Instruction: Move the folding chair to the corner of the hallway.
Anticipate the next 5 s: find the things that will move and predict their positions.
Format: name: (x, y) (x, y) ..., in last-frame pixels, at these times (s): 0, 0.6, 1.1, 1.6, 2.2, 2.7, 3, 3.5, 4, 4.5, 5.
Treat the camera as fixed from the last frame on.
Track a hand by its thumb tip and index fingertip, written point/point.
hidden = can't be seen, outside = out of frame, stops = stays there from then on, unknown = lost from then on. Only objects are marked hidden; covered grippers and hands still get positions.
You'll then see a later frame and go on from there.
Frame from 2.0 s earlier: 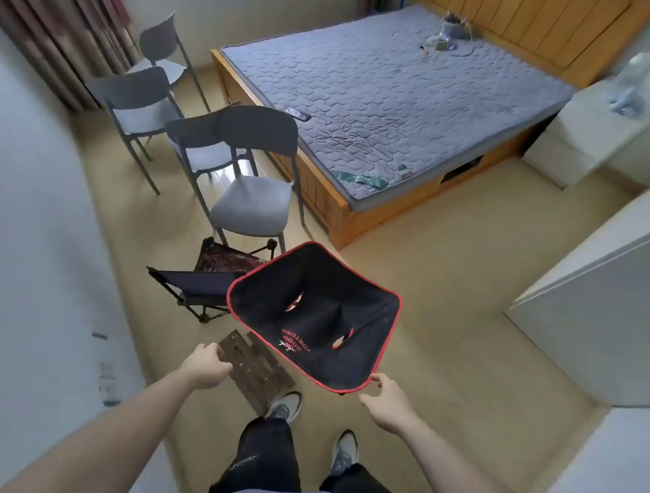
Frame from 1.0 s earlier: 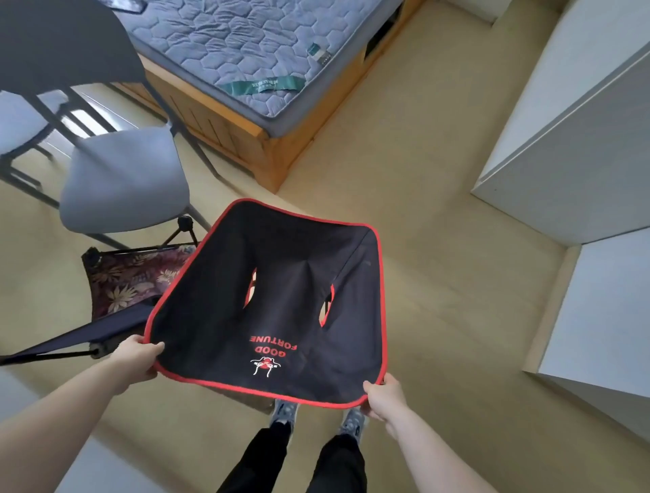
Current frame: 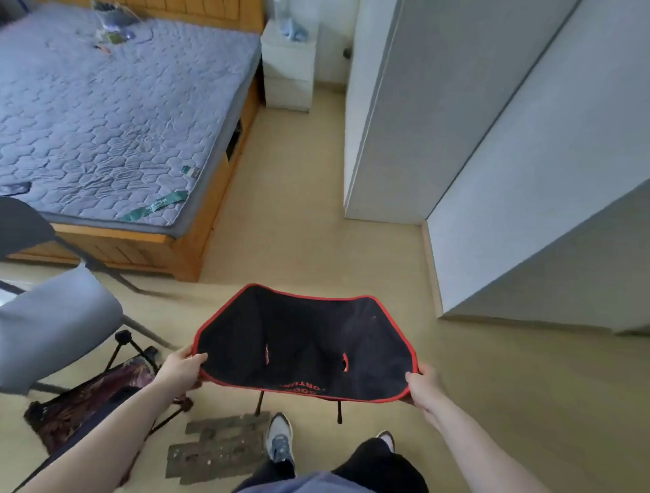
black camping chair with red trim: (305, 346) (525, 377) outside outside outside outside outside outside outside outside outside
left hand: (202, 356)/(205, 354) (401, 326)/(400, 328) (561, 327)/(560, 328) outside outside outside outside outside outside outside outside
right hand: (409, 379)/(398, 367) (633, 460)/(616, 443) outside outside outside outside outside outside outside outside outside

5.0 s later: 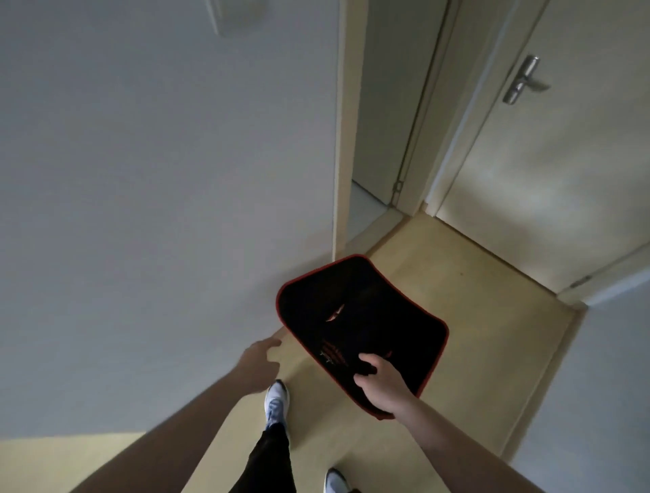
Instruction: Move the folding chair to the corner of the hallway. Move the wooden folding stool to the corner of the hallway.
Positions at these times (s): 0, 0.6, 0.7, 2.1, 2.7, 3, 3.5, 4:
left hand: (270, 367)/(279, 343) outside outside unknown
right hand: (360, 375)/(361, 353) (212, 455)/(200, 420) outside/(140, 467) unknown

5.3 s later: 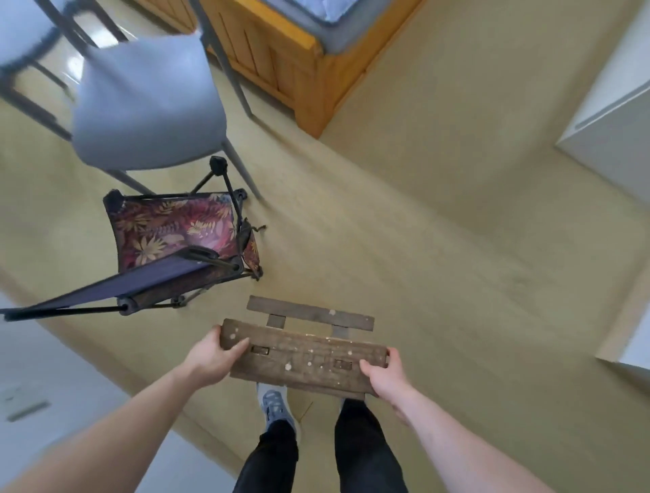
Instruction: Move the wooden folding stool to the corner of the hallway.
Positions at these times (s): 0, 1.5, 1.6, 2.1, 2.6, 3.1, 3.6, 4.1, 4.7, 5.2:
small wooden stool: (305, 358) outside outside outside outside outside outside outside outside outside
left hand: (248, 337)/(230, 334) outside outside outside outside outside outside outside outside outside
right hand: (361, 361)/(378, 350) outside outside outside outside outside outside outside outside outside

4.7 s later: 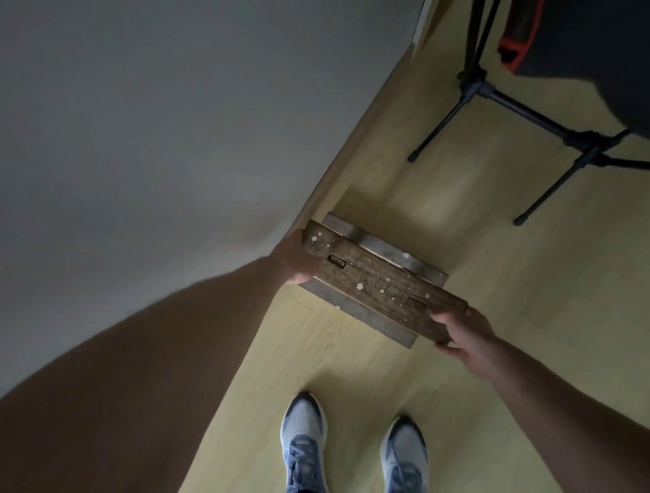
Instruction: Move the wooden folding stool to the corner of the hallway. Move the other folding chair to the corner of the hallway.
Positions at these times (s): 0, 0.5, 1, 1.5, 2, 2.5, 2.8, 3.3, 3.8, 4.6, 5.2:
left hand: (310, 264)/(312, 239) (277, 355)/(298, 305) unknown
right hand: (430, 315)/(441, 309) (428, 396)/(425, 340) unknown

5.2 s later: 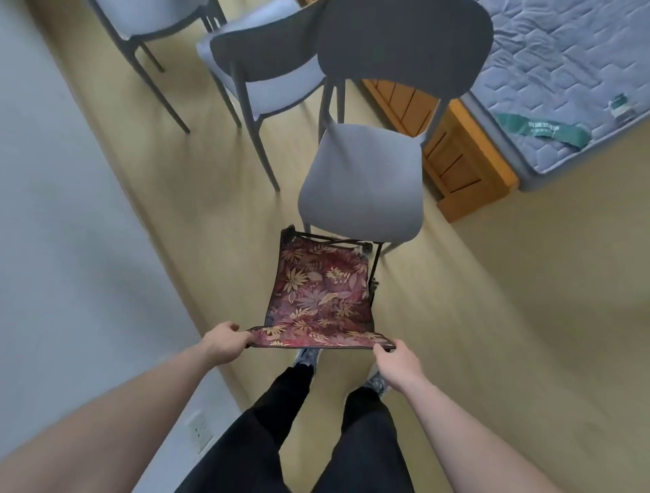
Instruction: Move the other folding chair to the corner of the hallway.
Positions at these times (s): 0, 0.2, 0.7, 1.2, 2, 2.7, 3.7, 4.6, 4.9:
floral folding chair: (321, 297) (321, 300) (324, 301) (337, 325) (464, 391) outside outside outside outside
left hand: (256, 332)/(237, 329) (257, 334)/(246, 330) (248, 335)/(252, 340) (222, 379)/(222, 390) (439, 448)/(420, 451) outside outside outside outside
right hand: (376, 344)/(387, 344) (377, 334)/(389, 339) (383, 353)/(381, 355) (410, 429)/(405, 435) outside outside outside outside outside

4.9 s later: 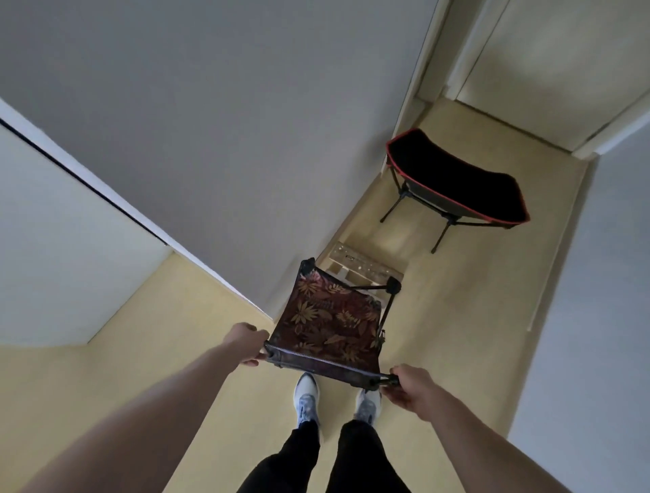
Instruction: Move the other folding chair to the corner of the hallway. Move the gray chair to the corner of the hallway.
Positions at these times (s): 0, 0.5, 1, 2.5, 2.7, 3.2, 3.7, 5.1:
floral folding chair: (330, 325) (331, 313) (320, 312) (315, 352) (315, 352) hidden hidden hidden
left hand: (264, 335)/(260, 339) (271, 320)/(265, 317) (266, 313)/(260, 311) outside outside outside unknown
right hand: (393, 376)/(389, 382) (377, 362)/(372, 365) (360, 358)/(357, 365) (282, 439)/(269, 402) outside/(211, 475) outside unknown

